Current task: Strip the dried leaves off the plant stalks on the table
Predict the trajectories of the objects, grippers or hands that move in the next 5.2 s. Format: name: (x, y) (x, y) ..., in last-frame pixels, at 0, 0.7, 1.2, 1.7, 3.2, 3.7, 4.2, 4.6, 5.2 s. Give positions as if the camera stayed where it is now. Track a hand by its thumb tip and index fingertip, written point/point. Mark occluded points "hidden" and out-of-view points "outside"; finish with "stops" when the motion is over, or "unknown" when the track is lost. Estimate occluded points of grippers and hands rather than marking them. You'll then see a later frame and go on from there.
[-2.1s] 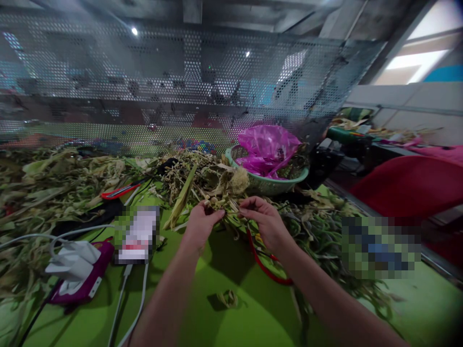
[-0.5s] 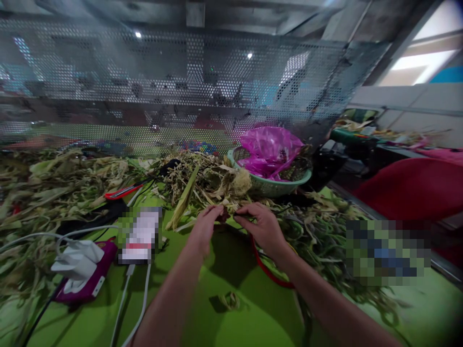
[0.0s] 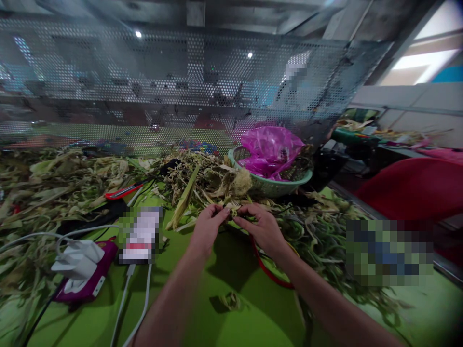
left hand: (232, 208)/(226, 214) (232, 209)/(228, 218) (234, 212)/(231, 220) (235, 213)/(230, 215) (221, 202)/(223, 208) (230, 208)/(226, 213) (227, 206)/(225, 204) (238, 220)/(232, 205) (239, 219)/(238, 215)

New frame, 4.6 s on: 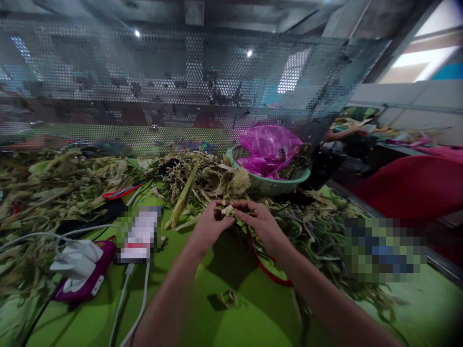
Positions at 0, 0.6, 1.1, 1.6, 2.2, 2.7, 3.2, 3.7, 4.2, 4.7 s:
left hand: (236, 219)/(230, 204) (237, 218)/(236, 214) (240, 219)/(238, 219) (235, 219)/(234, 216) (226, 210)/(221, 207) (227, 212)/(224, 206) (227, 213)/(226, 208) (228, 211)/(224, 211) (224, 212)/(221, 214) (228, 211)/(223, 210)
right hand: (236, 212)/(233, 208) (238, 211)/(241, 214) (243, 205)/(243, 206) (246, 202)/(240, 204) (232, 219)/(232, 221) (233, 216)/(232, 220) (230, 219)/(232, 225) (230, 220)/(233, 225) stops

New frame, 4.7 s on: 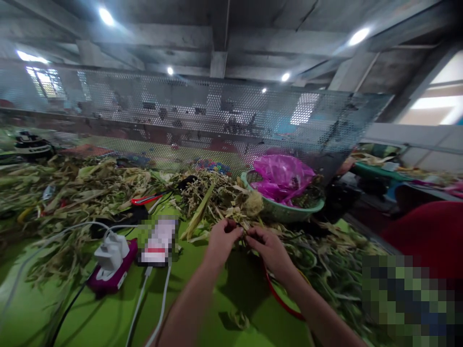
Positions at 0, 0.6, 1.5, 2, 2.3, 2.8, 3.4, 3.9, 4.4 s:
small dried plant sprig: (244, 228) (248, 220) (239, 211) hidden hidden hidden hidden hidden hidden
stalk with narrow green leaves: hidden hidden hidden hidden hidden (241, 211) (236, 230) stops
left hand: (243, 230)/(238, 228) (251, 234)/(247, 238) (231, 224)/(232, 224) (222, 231)/(222, 229) (227, 225)/(225, 225) (235, 222)/(234, 222) (239, 222)/(235, 228) (236, 222)/(235, 224) (236, 223)/(236, 224)
right hand: (245, 237)/(246, 240) (245, 204)/(250, 208) (253, 190)/(252, 184) (260, 196)/(257, 191) (260, 202)/(255, 198) (240, 217)/(244, 220) (241, 218)/(244, 220) (240, 221)/(242, 220) (240, 224)/(239, 222)

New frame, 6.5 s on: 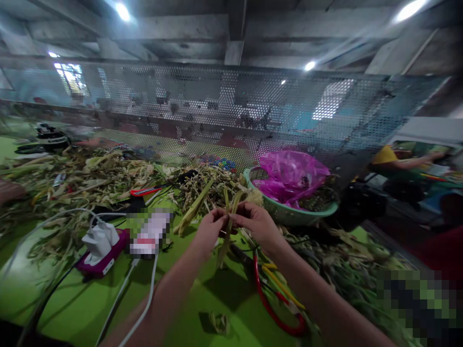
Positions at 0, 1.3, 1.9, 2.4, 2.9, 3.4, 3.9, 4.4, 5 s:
stalk with narrow green leaves: (229, 222) (212, 207) (207, 203) (209, 190) (186, 187) (203, 195) (192, 188) (206, 195) (210, 196)
long yellow-green leafy stalk: (195, 205) (195, 205) (195, 205) (195, 205) hidden hidden hidden (222, 198) (221, 215)
left hand: (231, 215)/(230, 217) (220, 208)/(218, 206) (219, 206)/(214, 206) (214, 203)/(213, 206) (191, 198)/(190, 199) (194, 209)/(195, 208) (194, 202)/(192, 201) (207, 212)/(206, 208) (220, 213)/(214, 210)
right hand: (230, 216)/(232, 214) (231, 212)/(233, 214) (222, 231)/(226, 231) (226, 224)/(220, 222) (207, 200)/(202, 197) (219, 207)/(218, 207) (221, 210)/(219, 210) (229, 209)/(231, 206) (224, 218)/(228, 217)

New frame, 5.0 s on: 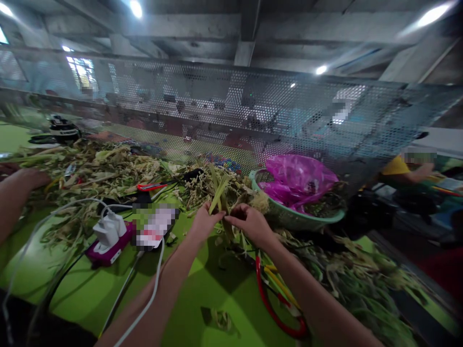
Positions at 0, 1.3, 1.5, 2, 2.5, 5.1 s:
stalk with narrow green leaves: (217, 196) (220, 196) (216, 193) (220, 197) (218, 197) (252, 213)
long yellow-green leafy stalk: (227, 214) (230, 204) (230, 203) (230, 197) (234, 199) (262, 202)
left hand: (226, 212)/(220, 209) (224, 211)/(221, 212) (223, 209)/(219, 211) (229, 209)/(221, 208) (227, 214)/(223, 210) (234, 222)/(238, 222)
right hand: (229, 218)/(233, 217) (235, 220)/(235, 219) (235, 217)/(237, 217) (234, 218)/(236, 219) (238, 218)/(239, 209) (238, 215)/(241, 218)

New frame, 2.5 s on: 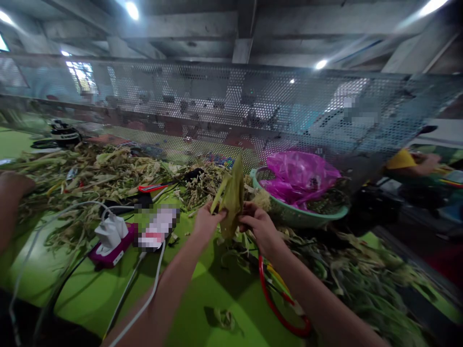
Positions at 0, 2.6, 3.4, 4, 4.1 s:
stalk with narrow green leaves: (218, 196) (252, 212) (178, 178) (223, 194) (232, 198)
long yellow-green leafy stalk: (234, 198) (260, 200) (252, 199) (263, 201) (262, 202)
left hand: (228, 213)/(224, 209) (235, 220)/(239, 221) (202, 185)/(198, 190) (238, 212)/(232, 214) (246, 221)/(238, 221)
right hand: (238, 216)/(239, 207) (238, 213)/(241, 216) (257, 205)/(258, 205) (246, 208)/(247, 208) (245, 208)/(245, 208)

